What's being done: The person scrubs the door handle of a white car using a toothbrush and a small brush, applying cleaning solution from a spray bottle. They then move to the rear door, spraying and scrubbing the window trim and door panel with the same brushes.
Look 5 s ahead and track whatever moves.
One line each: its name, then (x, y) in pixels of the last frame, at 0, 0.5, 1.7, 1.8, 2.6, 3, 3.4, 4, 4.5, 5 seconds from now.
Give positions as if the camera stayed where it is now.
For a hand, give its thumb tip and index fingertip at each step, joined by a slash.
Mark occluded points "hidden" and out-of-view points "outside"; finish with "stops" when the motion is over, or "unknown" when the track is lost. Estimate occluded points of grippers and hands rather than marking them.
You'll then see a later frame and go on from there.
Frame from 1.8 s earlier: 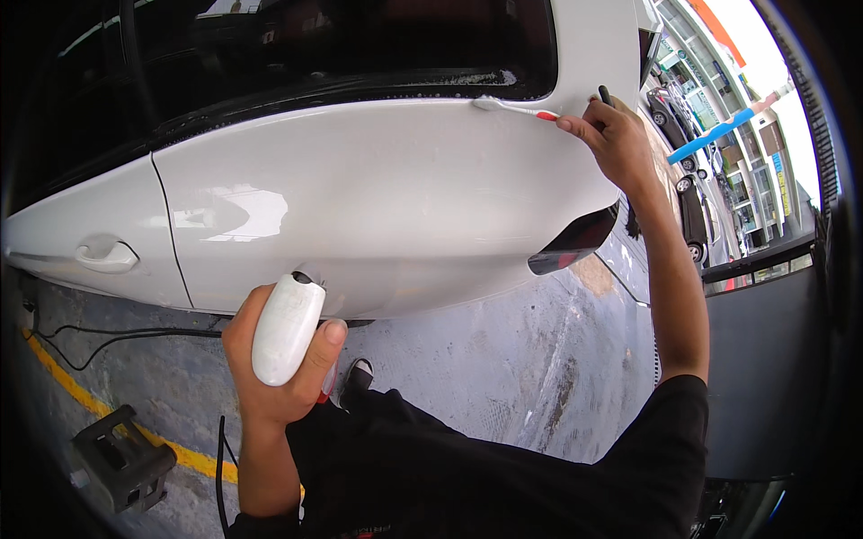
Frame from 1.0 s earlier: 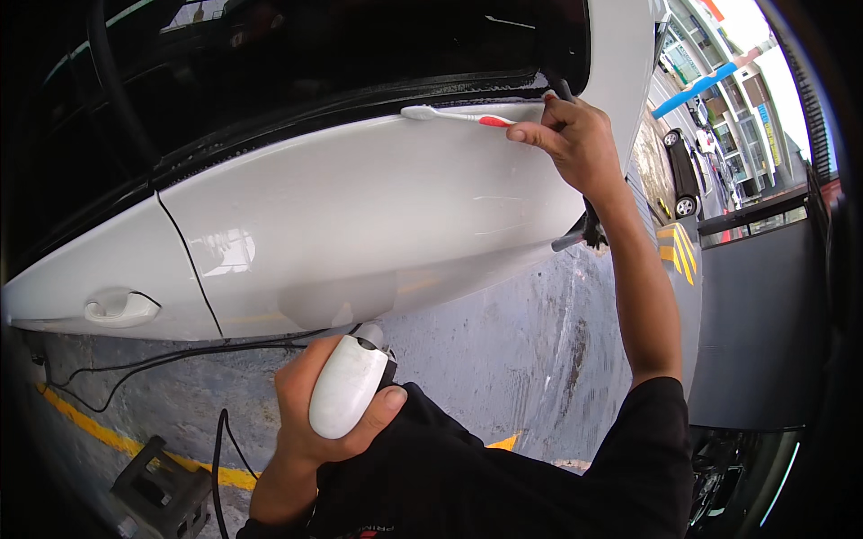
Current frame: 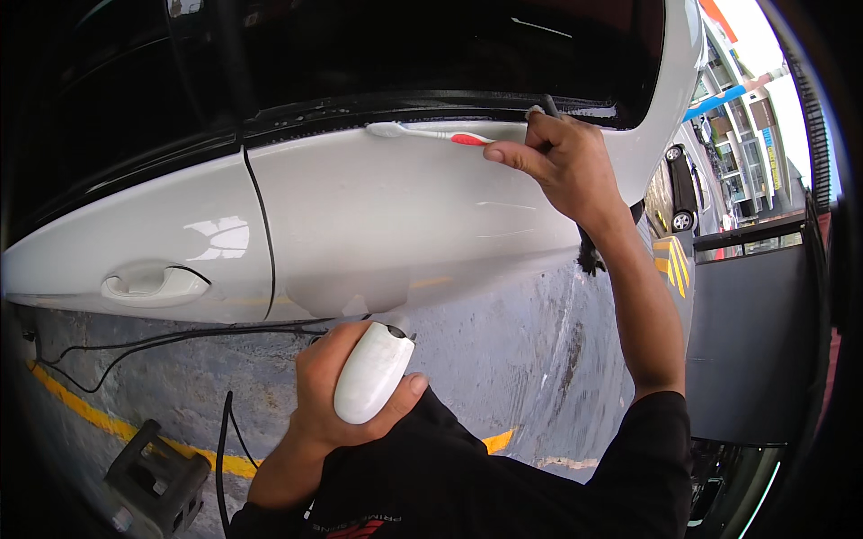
spray bottle with white head: (374, 371) (344, 381) (292, 382) (298, 379) (295, 373) (301, 369) (297, 371) (312, 370) (307, 374) (332, 377)
white toothbrush with red grip: (442, 135) (467, 135) (422, 139) (373, 141) (427, 141) (374, 142) (386, 142) (356, 147) (438, 141) (452, 141)
black detailing brush: (584, 236) (585, 236) (540, 252) (508, 252) (528, 263) (498, 256) (509, 245) (493, 246) (544, 254) (541, 256)
left hand: (421, 382)/(392, 336) (392, 397)/(363, 347) (332, 399)/(308, 343) (334, 397)/(311, 340) (333, 391)/(312, 333) (334, 390)/(316, 333) (332, 389)/(311, 331) (346, 392)/(325, 335) (349, 395)/(326, 340) (370, 398)/(348, 343)
right hand: (511, 156)/(558, 163) (520, 157)/(566, 169) (443, 150)/(506, 164) (427, 153)/(494, 165) (445, 154)/(504, 173) (417, 154)/(485, 164) (432, 152)/(495, 159) (411, 155)/(483, 158) (480, 152)/(532, 170) (474, 156)/(530, 173)

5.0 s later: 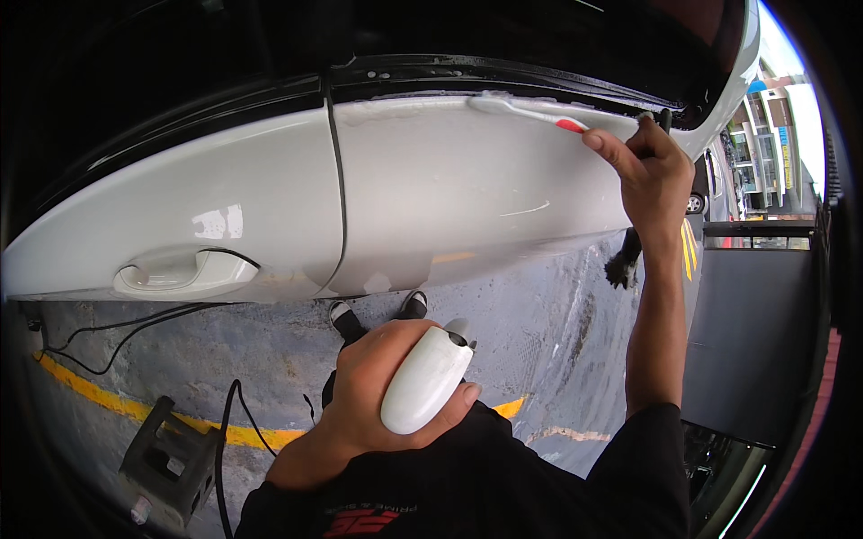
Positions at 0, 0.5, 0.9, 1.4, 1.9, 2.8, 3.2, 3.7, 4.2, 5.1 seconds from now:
spray bottle with white head: (427, 377) (476, 385) (456, 388) (470, 397) (535, 382) (535, 363) (552, 369) (537, 376) (553, 397) (511, 391)
white toothbrush with red grip: (545, 117) (464, 102) (480, 113) (408, 312) (530, 326) (519, 308) (548, 307) (538, 298) (579, 313) (600, 315)
red toothbrush: hidden hidden hidden hidden (598, 318) (562, 294) (577, 275) (544, 265) (561, 307) (447, 299)
black detailing brush: (628, 247) (605, 240) (618, 241) (569, 351) (600, 343) (595, 363) (587, 321) (561, 301) (596, 314) (563, 338)
left hand: (471, 395)/(444, 339) (510, 399)/(487, 348) (498, 403)/(474, 347) (514, 453)/(514, 365) (553, 417)/(556, 376) (562, 396)/(560, 349) (574, 393)/(570, 350) (555, 409)/(555, 356) (570, 430)/(575, 375) (550, 424)/(548, 350)
right hand: (572, 139)/(618, 162) (540, 129)/(596, 144) (543, 145)/(598, 156) (511, 350)/(541, 337) (609, 296)/(600, 270) (611, 324)/(584, 327) (563, 336)/(563, 314) (546, 306)/(540, 301) (589, 288)/(577, 290) (509, 380)/(498, 348)

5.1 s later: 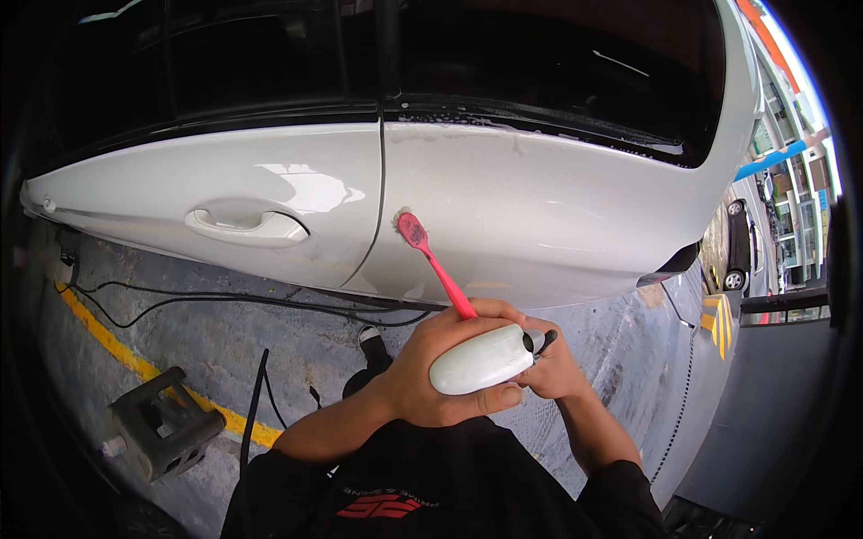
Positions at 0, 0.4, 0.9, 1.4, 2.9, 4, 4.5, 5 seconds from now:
spray bottle with white head: (481, 360) (410, 338) (393, 294) (524, 318) (494, 364) (489, 366) (486, 369) (481, 369)
white toothbrush with red grip: (586, 329) (595, 330) (670, 320) (681, 221) (688, 181) (628, 168) (651, 184) (662, 145)
red toothbrush: (445, 279) (555, 254) (630, 260) (629, 177) (624, 160) (543, 146) (575, 156) (573, 138)
black detailing brush: (546, 342) (551, 357) (638, 344) (688, 213) (697, 176) (637, 157) (660, 215) (671, 131)
left hand: (513, 400)/(520, 332) (455, 378)/(448, 300) (433, 293)/(417, 271) (551, 316)/(540, 292) (513, 378)/(514, 342) (505, 383)/(508, 344) (505, 383)/(509, 344) (497, 384)/(504, 345)
right hand: (490, 371)/(486, 343) (568, 305)/(551, 309) (654, 294)/(638, 308) (669, 201)/(670, 207) (651, 166)/(664, 183) (604, 161)/(631, 180) (610, 172)/(628, 190) (607, 142)/(634, 156)

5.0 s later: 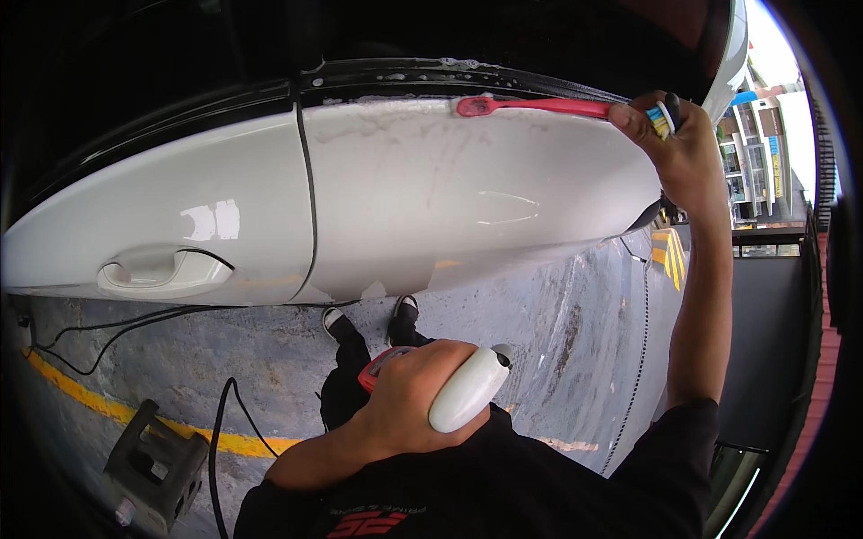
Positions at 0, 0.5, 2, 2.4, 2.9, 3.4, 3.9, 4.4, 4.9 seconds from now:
spray bottle with white head: (462, 388) (462, 387) (481, 386) (475, 384) (471, 386) stops
white toothbrush with red grip: (661, 121) (558, 104) (590, 143) (633, 151) (601, 166) (613, 147) (590, 149) (636, 152) (614, 162)
red toothbrush: (547, 105) (412, 97) (462, 112) (525, 115) (482, 125) (499, 121) (467, 120) (531, 118) (493, 119)
black detailing brush: (673, 108) (572, 85) (608, 129) (648, 142) (606, 199) (619, 179) (605, 133) (648, 138) (628, 147)
left hand: (483, 400)/(484, 359) (481, 400)/(480, 359) (500, 404)/(498, 356) (497, 396)/(495, 356) (489, 400)/(489, 361) (491, 405)/(488, 354) (487, 400)/(488, 356) stops
right hand: (597, 115)/(620, 128) (506, 104)/(551, 118) (548, 128)/(579, 143) (569, 127)/(590, 145) (551, 147)/(565, 161) (564, 133)/(575, 137) (542, 134)/(564, 141) (571, 132)/(589, 139) (563, 136)/(588, 145)

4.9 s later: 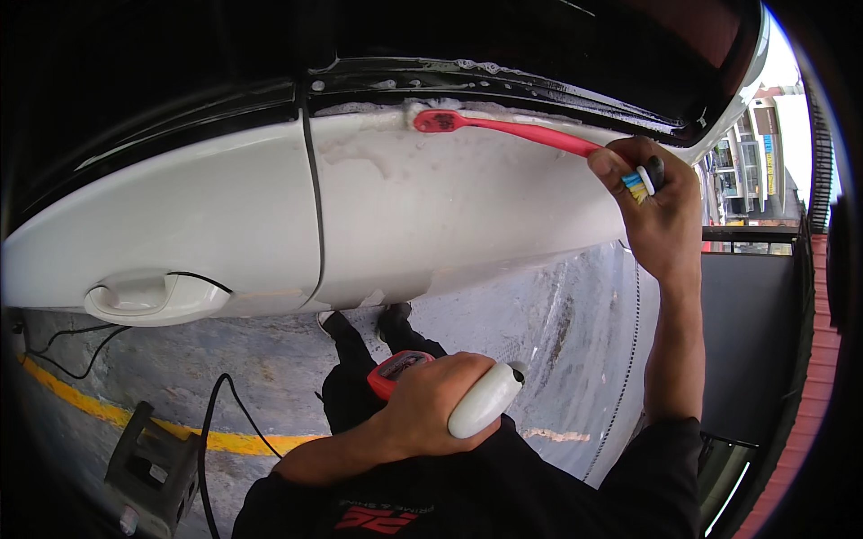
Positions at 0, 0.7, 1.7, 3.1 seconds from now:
white toothbrush with red grip: (638, 185) (604, 191) (591, 136) (664, 177)
red toothbrush: (516, 129) (479, 131) (455, 111) (545, 125)
black detailing brush: (654, 171) (625, 178) (606, 119) (682, 165)
right hand: (592, 156)/(610, 163) (573, 164)/(590, 169) (561, 134)/(588, 146) (609, 152)/(630, 173)

